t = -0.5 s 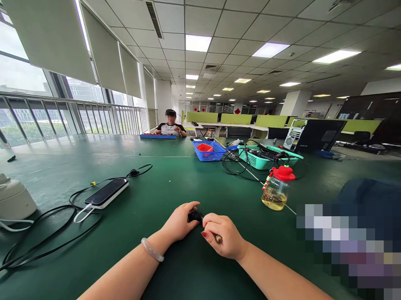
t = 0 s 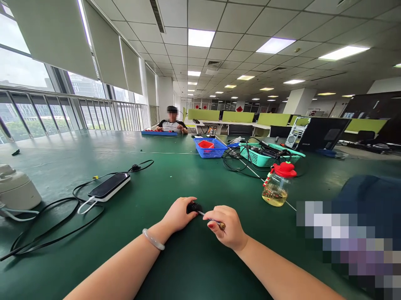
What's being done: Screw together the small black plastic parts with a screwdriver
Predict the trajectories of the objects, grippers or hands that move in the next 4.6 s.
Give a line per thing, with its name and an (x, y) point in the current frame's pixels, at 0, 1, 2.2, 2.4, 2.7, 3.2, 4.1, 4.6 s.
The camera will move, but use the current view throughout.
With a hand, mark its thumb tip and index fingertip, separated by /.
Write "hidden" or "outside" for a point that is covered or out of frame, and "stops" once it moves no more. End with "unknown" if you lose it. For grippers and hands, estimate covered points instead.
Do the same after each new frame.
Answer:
small screwdriver with clear handle: (212, 219) (203, 237) (210, 222) (212, 219) (214, 218) (216, 215) (216, 211) (215, 209)
right hand: (209, 224)/(204, 223) (196, 237)/(201, 239) (200, 222)/(205, 227) (202, 219)/(207, 226) (204, 216)/(209, 223) (205, 212)/(211, 220) (208, 210)/(210, 217) (207, 209)/(209, 214)

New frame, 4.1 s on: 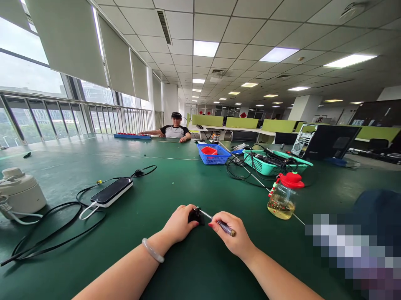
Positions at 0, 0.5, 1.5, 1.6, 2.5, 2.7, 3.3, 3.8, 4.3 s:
small screwdriver with clear handle: (219, 223) (218, 220) (223, 218) (222, 218) (218, 215) (218, 215) (209, 220) (204, 205) (209, 206)
left hand: (196, 223)/(197, 211) (196, 223)/(199, 210) (197, 225)/(199, 213) (196, 225)/(199, 214) (199, 229)/(201, 213) (199, 229)/(203, 216) stops
right hand: (211, 221)/(213, 229) (209, 220)/(212, 226) (222, 210)/(219, 221) (221, 211)/(218, 222) (215, 212)/(216, 217) (215, 212)/(216, 213) (213, 221)/(207, 213) (204, 203)/(200, 194) (212, 201)/(210, 189)

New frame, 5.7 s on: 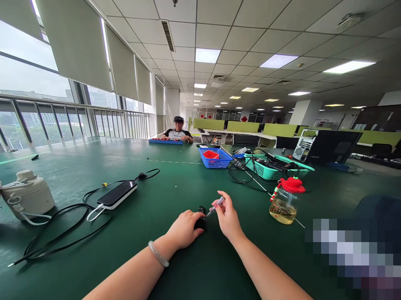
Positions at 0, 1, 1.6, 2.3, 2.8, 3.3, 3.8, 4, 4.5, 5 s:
small screwdriver with clear handle: (215, 207) (213, 208) (223, 202) (218, 203) (217, 204) (219, 209) stops
black plastic housing: (200, 223) (201, 221) (199, 224) (194, 217) (191, 217) (196, 223) (198, 221) (178, 232) (99, 238) (95, 235)
small black plastic insert: (202, 209) (202, 209) (202, 209) (202, 209) (202, 209) (201, 219) hidden hidden hidden hidden
left hand: (203, 232)/(205, 217) (204, 226)/(208, 218) (192, 218)/(194, 216) (196, 220)/(197, 216) (192, 218)/(194, 208) (204, 225)/(202, 217) (200, 223)/(200, 219) (177, 234)/(179, 231) (94, 235)/(100, 232) (98, 236)/(103, 226)
right hand: (216, 202)/(217, 193) (213, 207)/(212, 196) (225, 199)/(231, 195) (222, 202)/(223, 196) (222, 202)/(223, 196) (227, 199)/(229, 196) stops

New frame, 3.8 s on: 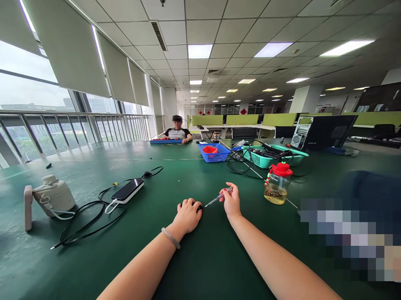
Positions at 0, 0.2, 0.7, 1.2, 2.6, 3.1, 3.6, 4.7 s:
black plastic housing: (200, 208) (182, 218) (116, 227) (113, 224) hidden hidden hidden hidden
left hand: (201, 209)/(201, 207) (182, 219)/(184, 218) (112, 224)/(117, 222) (116, 225)/(118, 218) unknown

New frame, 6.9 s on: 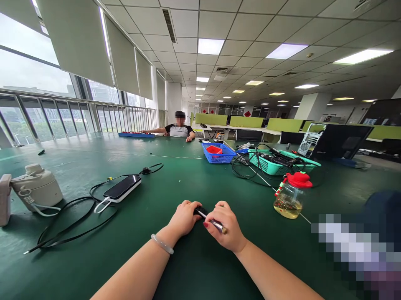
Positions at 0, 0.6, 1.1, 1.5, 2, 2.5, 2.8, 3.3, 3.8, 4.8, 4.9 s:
small screwdriver with clear handle: (213, 222) (219, 215) (212, 224) (208, 234) (214, 218) (221, 209) (223, 208) (222, 206) (217, 215) (216, 220) (217, 216)
right hand: (204, 221)/(207, 228) (221, 201)/(215, 217) (205, 222)/(208, 233) (199, 230)/(204, 236) (208, 214)/(210, 226) (224, 193)/(219, 209) (229, 191)/(222, 207) (222, 194)/(222, 205) (209, 209)/(210, 220) (207, 213)/(208, 222) (209, 209)/(210, 219)

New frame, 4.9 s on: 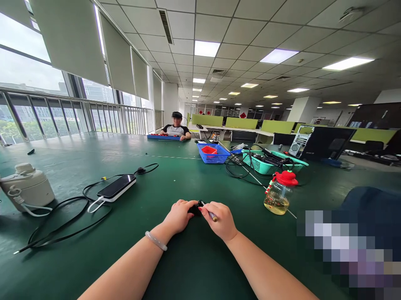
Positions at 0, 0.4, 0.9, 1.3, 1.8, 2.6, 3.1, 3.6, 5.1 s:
small screwdriver with clear handle: (209, 212) (218, 204) (214, 207) (216, 204) (205, 213) (205, 212) (209, 210) (209, 209) (225, 197)
small black plastic insert: (200, 203) (210, 197) stops
left hand: (191, 215)/(198, 203) (193, 216)/(197, 206) (193, 217)/(198, 206) (193, 217)/(197, 206) (193, 217)/(197, 206) (193, 218)/(198, 206) (194, 217)/(198, 207) (194, 218)/(198, 207) (190, 204)/(195, 196)
right hand: (202, 206)/(203, 216) (214, 194)/(215, 202) (211, 206)/(213, 203) (212, 196)/(214, 205) (201, 208)/(204, 217) (198, 208)/(202, 218) (202, 205)/(205, 215) (201, 203)/(206, 214) (224, 189)/(223, 198)

